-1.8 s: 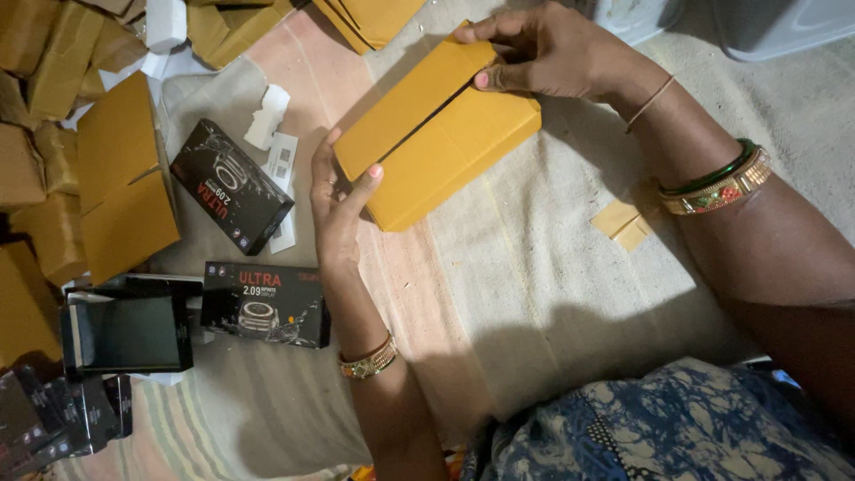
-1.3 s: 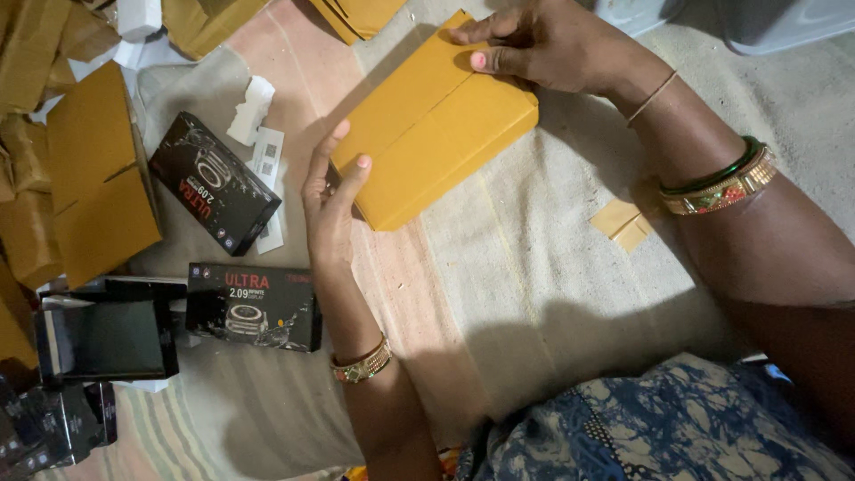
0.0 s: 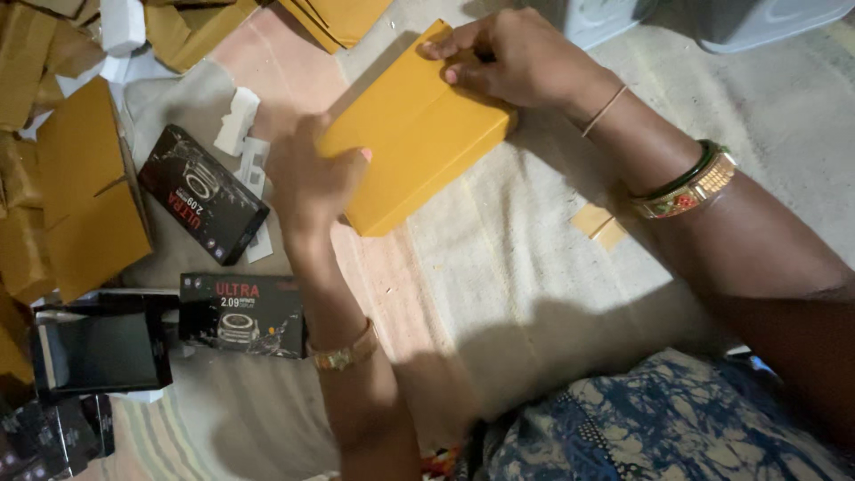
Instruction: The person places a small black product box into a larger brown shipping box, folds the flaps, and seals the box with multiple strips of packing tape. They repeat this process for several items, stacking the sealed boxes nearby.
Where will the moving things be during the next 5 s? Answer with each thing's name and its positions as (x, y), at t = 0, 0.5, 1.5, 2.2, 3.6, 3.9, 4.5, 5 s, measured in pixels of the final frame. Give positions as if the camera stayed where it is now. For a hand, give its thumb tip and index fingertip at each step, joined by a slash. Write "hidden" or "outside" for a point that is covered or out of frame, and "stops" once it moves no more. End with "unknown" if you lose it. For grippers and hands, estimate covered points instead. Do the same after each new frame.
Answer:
yellow-brown cardboard shipping box: (417, 131) (417, 134) (418, 133) (418, 133) (432, 125) (436, 127) (431, 128) (425, 118)
strip of brown packing tape: hidden hidden outside (550, 20) (429, 103) (436, 103) (429, 102) (428, 88)
left hand: (360, 159)/(320, 126) outside (571, 13)/outside unknown
right hand: (448, 76)/(431, 46) (457, 76)/(451, 69) outside (579, 45)/(588, 19) (442, 85)/(450, 68) (439, 93)/(445, 75) unknown

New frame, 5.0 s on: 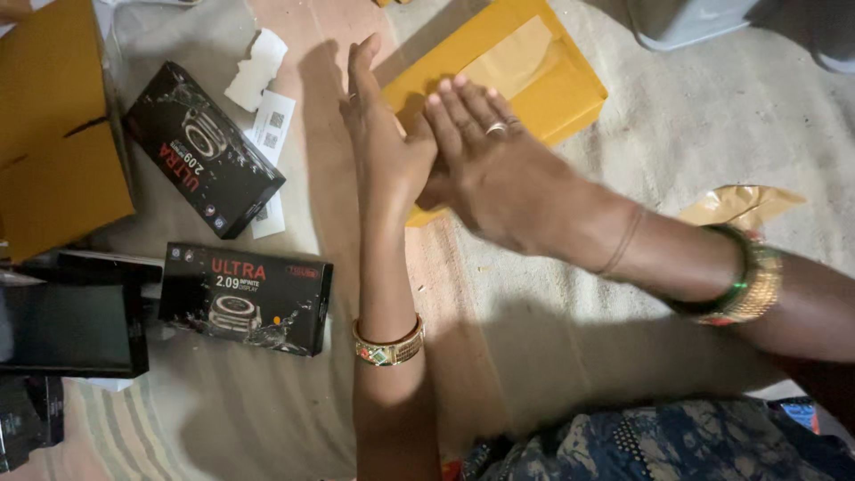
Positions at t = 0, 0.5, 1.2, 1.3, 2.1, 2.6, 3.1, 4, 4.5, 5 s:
yellow-brown cardboard shipping box: (492, 100) (472, 109) (475, 129) (468, 124) (482, 121) (482, 121) (482, 121) (482, 121) (482, 121) (477, 137)
strip of brown packing tape: (505, 64) (491, 89) hidden hidden hidden hidden hidden (449, 134) (449, 134) hidden
strip of brown packing tape: hidden hidden hidden hidden outside outside outside (436, 104) (423, 106) (427, 117)
left hand: (427, 111)/(370, 38) (431, 108)/(375, 44) outside outside outside outside outside (425, 121)/(416, 121) (399, 121)/(396, 129) (398, 135)/(376, 131)
right hand: (442, 173)/(438, 87) (467, 171)/(520, 36) (469, 144)/(529, 21) (472, 146)/(527, 28) outside (746, 29)/(751, 46) (707, 1)/outside (453, 105)/(445, 87) unknown

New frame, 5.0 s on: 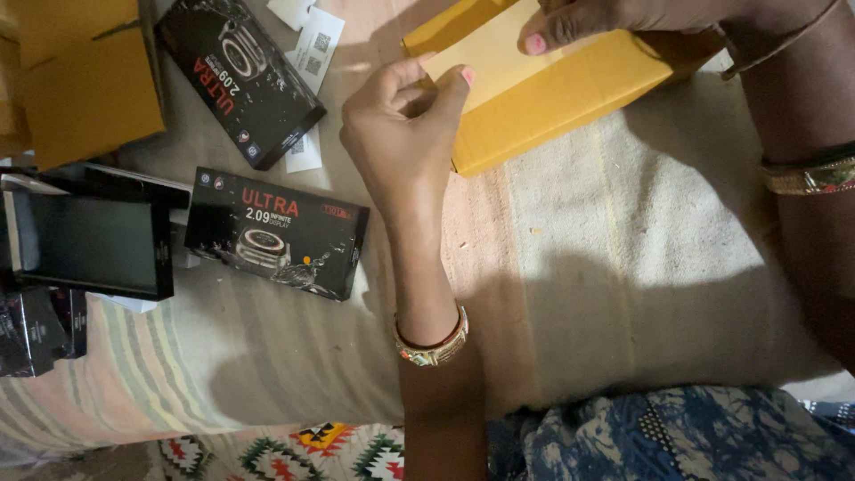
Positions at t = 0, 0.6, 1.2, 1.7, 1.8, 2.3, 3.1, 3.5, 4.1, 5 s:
yellow-brown cardboard shipping box: (554, 77) (545, 76) (543, 75) (545, 60) (539, 61) (557, 23) (561, 20) (552, 31) (520, 50) (503, 53)
strip of brown packing tape: (492, 53) (491, 57) (484, 60) (503, 54) (456, 76) (494, 41) (503, 47) (507, 50) (470, 59) (470, 57)
left hand: (462, 69)/(436, 63) (471, 80)/(424, 57) (472, 80)/(382, 24) (501, 74)/(482, 27) (596, 103)/(515, 46) (561, 131)/(438, 59) (552, 135)/(431, 32) (568, 133)/(417, 33) (616, 98)/outside outside
right hand: (575, 6)/(565, 21) (521, 51)/(541, 37) (525, 44)/(548, 20) (527, 47)/(553, 21) (530, 47)/(553, 18) (522, 20)/outside outside outside outside outside

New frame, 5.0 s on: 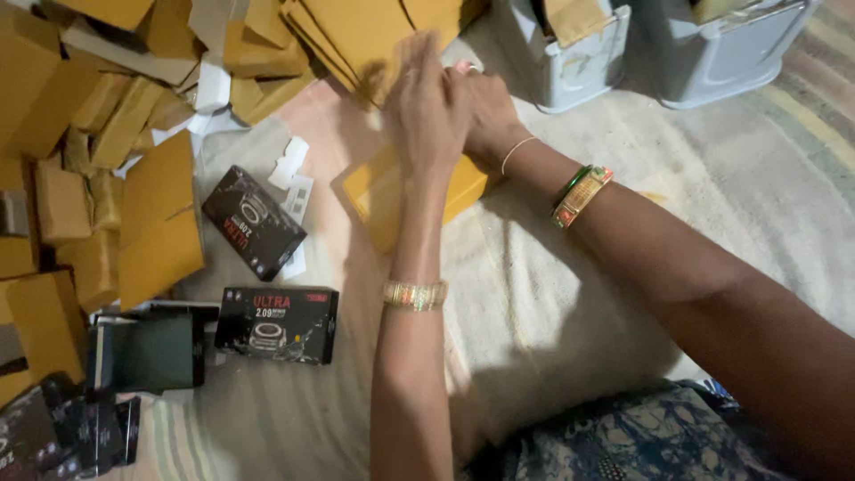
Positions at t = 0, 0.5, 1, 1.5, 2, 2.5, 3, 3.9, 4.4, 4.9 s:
yellow-brown cardboard shipping box: (421, 180) (427, 174) (427, 174) (427, 174) (432, 177) (388, 168) (363, 197) (344, 209) (329, 215) (351, 208)
strip of brown packing tape: hidden hidden hidden hidden (453, 143) (385, 141) (391, 213) (384, 244) (368, 239) (379, 241)
strip of brown packing tape: (391, 188) (390, 187) (390, 187) (390, 187) (397, 190) (380, 215) (375, 256) (351, 270) (336, 269) (362, 264)
strip of brown packing tape: hidden hidden (583, 23) (619, 68) (604, 87) (630, 44) (392, 174) (361, 214) (344, 193) (362, 190)
left hand: (467, 50)/(434, 20) (562, 76)/outside (542, 49)/outside (572, 70)/(544, 7) (447, 158)/(436, 129) (392, 158)/(364, 98) (390, 196)/(313, 160) (404, 208)/(321, 165) (380, 196)/(323, 180) (374, 202)/(333, 179)
right hand: (433, 106)/(444, 69) (597, 44)/(608, 26) outside (644, 96)/(661, 92) (611, 99)/(614, 92) (619, 77)/(622, 60) (425, 161)/(422, 130) (382, 188)/(369, 160) (380, 184)/(337, 138) (395, 235)/(343, 159)

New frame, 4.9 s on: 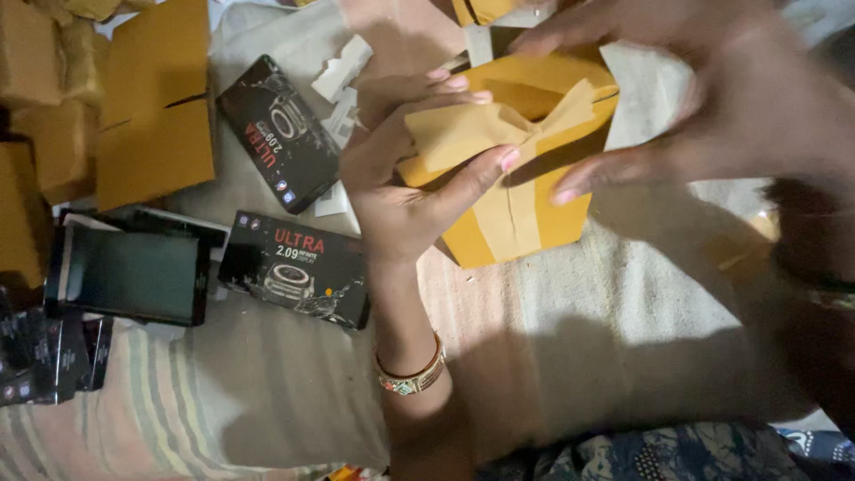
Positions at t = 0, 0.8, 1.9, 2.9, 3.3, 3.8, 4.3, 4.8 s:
yellow-brown cardboard shipping box: (514, 154) (495, 152) (499, 158) (501, 154) (496, 142) (498, 138) (496, 152) (506, 138)
strip of brown packing tape: (505, 203) (492, 194) (492, 211) (496, 182) (498, 170) (495, 167) (501, 167) (497, 134)
strip of brown packing tape: (512, 238) (501, 234) (499, 235) (498, 220) (502, 208) (513, 213) (516, 220) (516, 210)
strip of brown packing tape: (501, 128) (475, 118) (490, 134) (470, 128) (488, 109) (483, 102) (473, 111) (497, 71)
left hand: (508, 148)/(470, 102) (498, 148)/(450, 99) (514, 153)/(482, 119) (397, 114)/(388, 82) (479, 145)/(441, 100) (420, 130)/(418, 94) (472, 139)/(427, 105) (490, 135)/(409, 66)
right hand: (550, 204)/(514, 74) (553, 137)/(575, 115) (520, 194)/(502, 84) (480, 179)/(463, 137) (580, 56)/(550, 49) (545, 63)/(543, 36) (521, 108)/(502, 73) (529, 82)/(536, 32)

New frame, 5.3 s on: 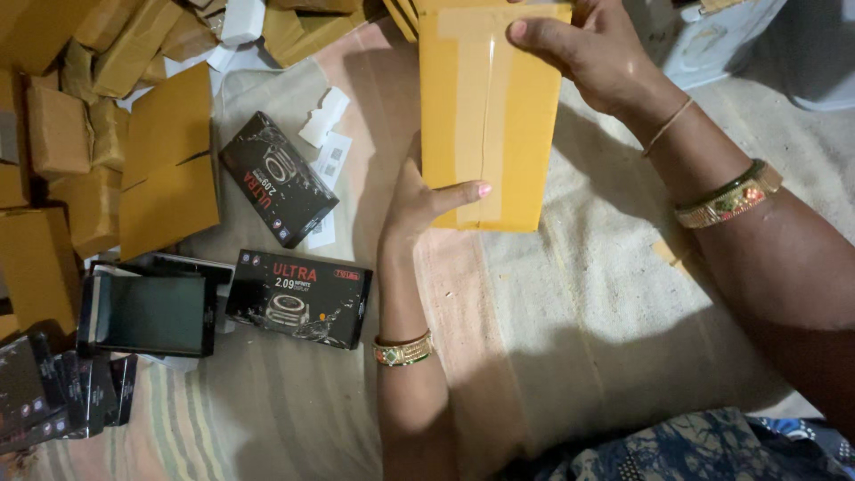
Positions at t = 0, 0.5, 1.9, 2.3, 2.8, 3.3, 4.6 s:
yellow-brown cardboard shipping box: (489, 118) (493, 110) (485, 189) (486, 188) (471, 197) (481, 193) (481, 193)
strip of brown packing tape: hidden hidden hidden hidden hidden outside (504, 123)
left hand: (483, 188)/(456, 122) (485, 188)/(439, 113) (441, 130)/(388, 102) (484, 83)/(445, 56) (679, 15)/outside (658, 48)/outside outside
right hand: (518, 28)/(510, 23) (536, 23)/(529, 11) (488, 129)/(489, 81) (495, 123)/(503, 79) (518, 137)/(547, 92) outside (520, 132)/(515, 137)

